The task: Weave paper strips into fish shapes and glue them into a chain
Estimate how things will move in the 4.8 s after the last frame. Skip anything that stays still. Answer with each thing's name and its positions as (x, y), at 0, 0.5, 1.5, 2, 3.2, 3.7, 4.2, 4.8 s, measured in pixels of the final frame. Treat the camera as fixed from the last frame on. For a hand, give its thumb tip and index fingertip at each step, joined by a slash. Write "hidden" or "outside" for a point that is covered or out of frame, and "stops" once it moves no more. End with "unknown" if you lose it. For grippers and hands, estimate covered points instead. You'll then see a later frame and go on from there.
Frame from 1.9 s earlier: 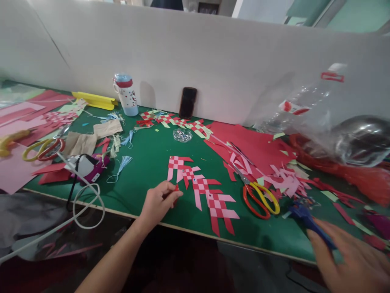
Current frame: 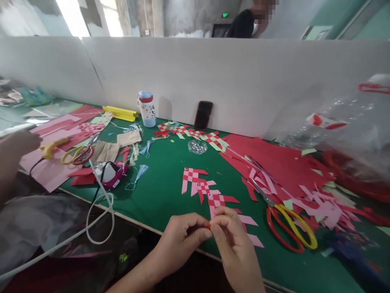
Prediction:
blue hot glue gun: (356, 256) (356, 256) (358, 260) hidden outside outside outside (377, 270)
red tassel: (210, 226) (212, 236) (222, 238) (225, 231) (240, 249) (240, 249) (241, 249) (239, 252)
left hand: (211, 229)/(212, 233) (216, 235)/(214, 244) (230, 228)/(226, 233) (230, 230)/(227, 236) (244, 243)/(247, 243) (245, 243)/(248, 244) (246, 242)/(248, 244) (240, 243)/(239, 245)
right hand: (214, 224)/(210, 230) (216, 233)/(213, 238) (347, 261)/(359, 250) unknown

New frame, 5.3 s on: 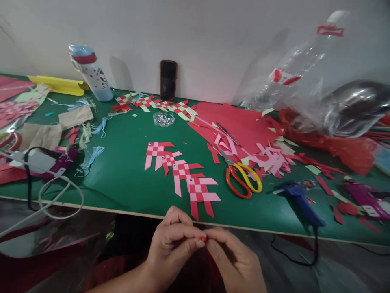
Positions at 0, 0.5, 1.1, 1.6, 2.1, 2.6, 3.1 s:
red tassel: (204, 241) (208, 214) (209, 216) (209, 216) (206, 211) (209, 221) (209, 221)
left hand: (202, 238)/(206, 233) (188, 208)/(192, 197) (190, 210)/(193, 199) (191, 211)/(194, 199) (190, 210)/(195, 199) (192, 217)/(197, 201) (192, 217)/(196, 196)
right hand: (207, 238)/(198, 232) (208, 209)/(205, 210) (205, 206)/(202, 209) (204, 206)/(201, 207) (202, 208)/(202, 203) (241, 226)/(240, 220) (229, 224)/(226, 216)

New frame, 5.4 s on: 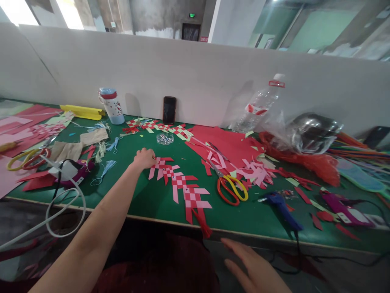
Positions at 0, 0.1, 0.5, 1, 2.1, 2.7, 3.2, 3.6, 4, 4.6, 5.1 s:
red tassel: (204, 225) (204, 225) (204, 225) (188, 196) (173, 173) (174, 200) stops
pink and red woven paper fish chain: (178, 181) (178, 180) (177, 179) (177, 154) (167, 134) (159, 167) stops
right hand: (227, 259)/(219, 241) (227, 259)/(218, 241) (226, 233)/(218, 218) (196, 147)/(196, 132) (167, 138)/(163, 134) (173, 160)/(171, 154) (183, 182)/(181, 178) (177, 187)/(175, 179) (183, 187)/(177, 181) (187, 193)/(182, 187) (170, 195)/(168, 187)

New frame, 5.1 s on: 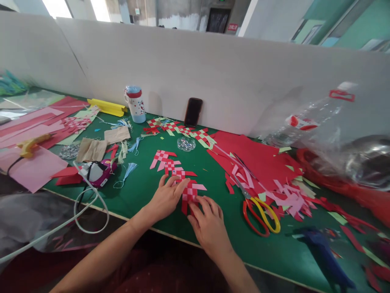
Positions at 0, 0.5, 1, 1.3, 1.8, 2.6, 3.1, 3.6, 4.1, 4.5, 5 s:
red tassel: (196, 218) (196, 218) (196, 218) (196, 218) (196, 218) (196, 218) (196, 218) (193, 212) (188, 186) (180, 191) (182, 181)
pink and red woven paper fish chain: (179, 173) (179, 173) (179, 173) (179, 173) (179, 173) (179, 175) (179, 175) (180, 166) (192, 143) (183, 145) (180, 143)
scissors with red and yellow handles: (255, 206) (255, 206) (255, 206) (255, 206) (254, 206) (262, 181) (263, 179) (266, 185) stops
left hand: (175, 192)/(189, 180) (173, 193)/(187, 179) (178, 204)/(180, 194) (180, 216)/(175, 224) (162, 208)/(152, 222) (157, 153)/(153, 147) (159, 153)/(154, 150) (167, 135)/(168, 131) (174, 95)/(178, 86) (154, 92)/(157, 86) (153, 113)/(152, 114)
right hand: (191, 214)/(188, 203) (193, 210)/(189, 201) (235, 222)/(229, 216) (270, 253)/(259, 243) (260, 217)/(258, 207) (265, 185)/(269, 181) (263, 184)/(263, 177) (208, 180)/(210, 165) (193, 168)/(191, 156) (189, 171)/(187, 163) (200, 154)/(202, 147)

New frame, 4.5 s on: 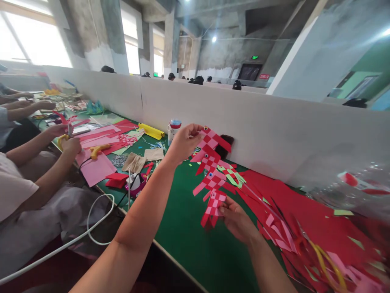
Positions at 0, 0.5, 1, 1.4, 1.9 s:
red tassel: (208, 225) (212, 216) (215, 206) (219, 197) (223, 207)
pink and red woven paper fish chain: (213, 178) (209, 175) (209, 171) (219, 165) (216, 166)
left hand: (203, 135)/(206, 131) (193, 146)/(191, 147) (202, 141)/(201, 140) (218, 131)/(221, 129) (205, 131)/(203, 131)
right hand: (219, 206)/(216, 198) (230, 192)/(232, 184) (227, 195)/(227, 186) (236, 191)/(233, 181) (226, 191)/(226, 188)

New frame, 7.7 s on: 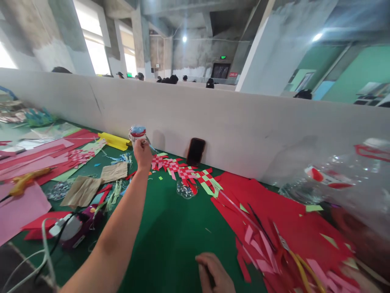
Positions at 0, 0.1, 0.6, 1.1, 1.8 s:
pale blue tassel: (151, 148) (145, 167) (128, 187) stops
left hand: (145, 143)/(147, 142) (137, 159)/(139, 158) (155, 199)/(153, 183) (167, 207)/(173, 200) (173, 213)/(181, 211)
right hand: (200, 264)/(195, 261) (202, 263)/(196, 260) (204, 256)/(196, 238) (208, 190)/(210, 184) (199, 179)/(196, 177)

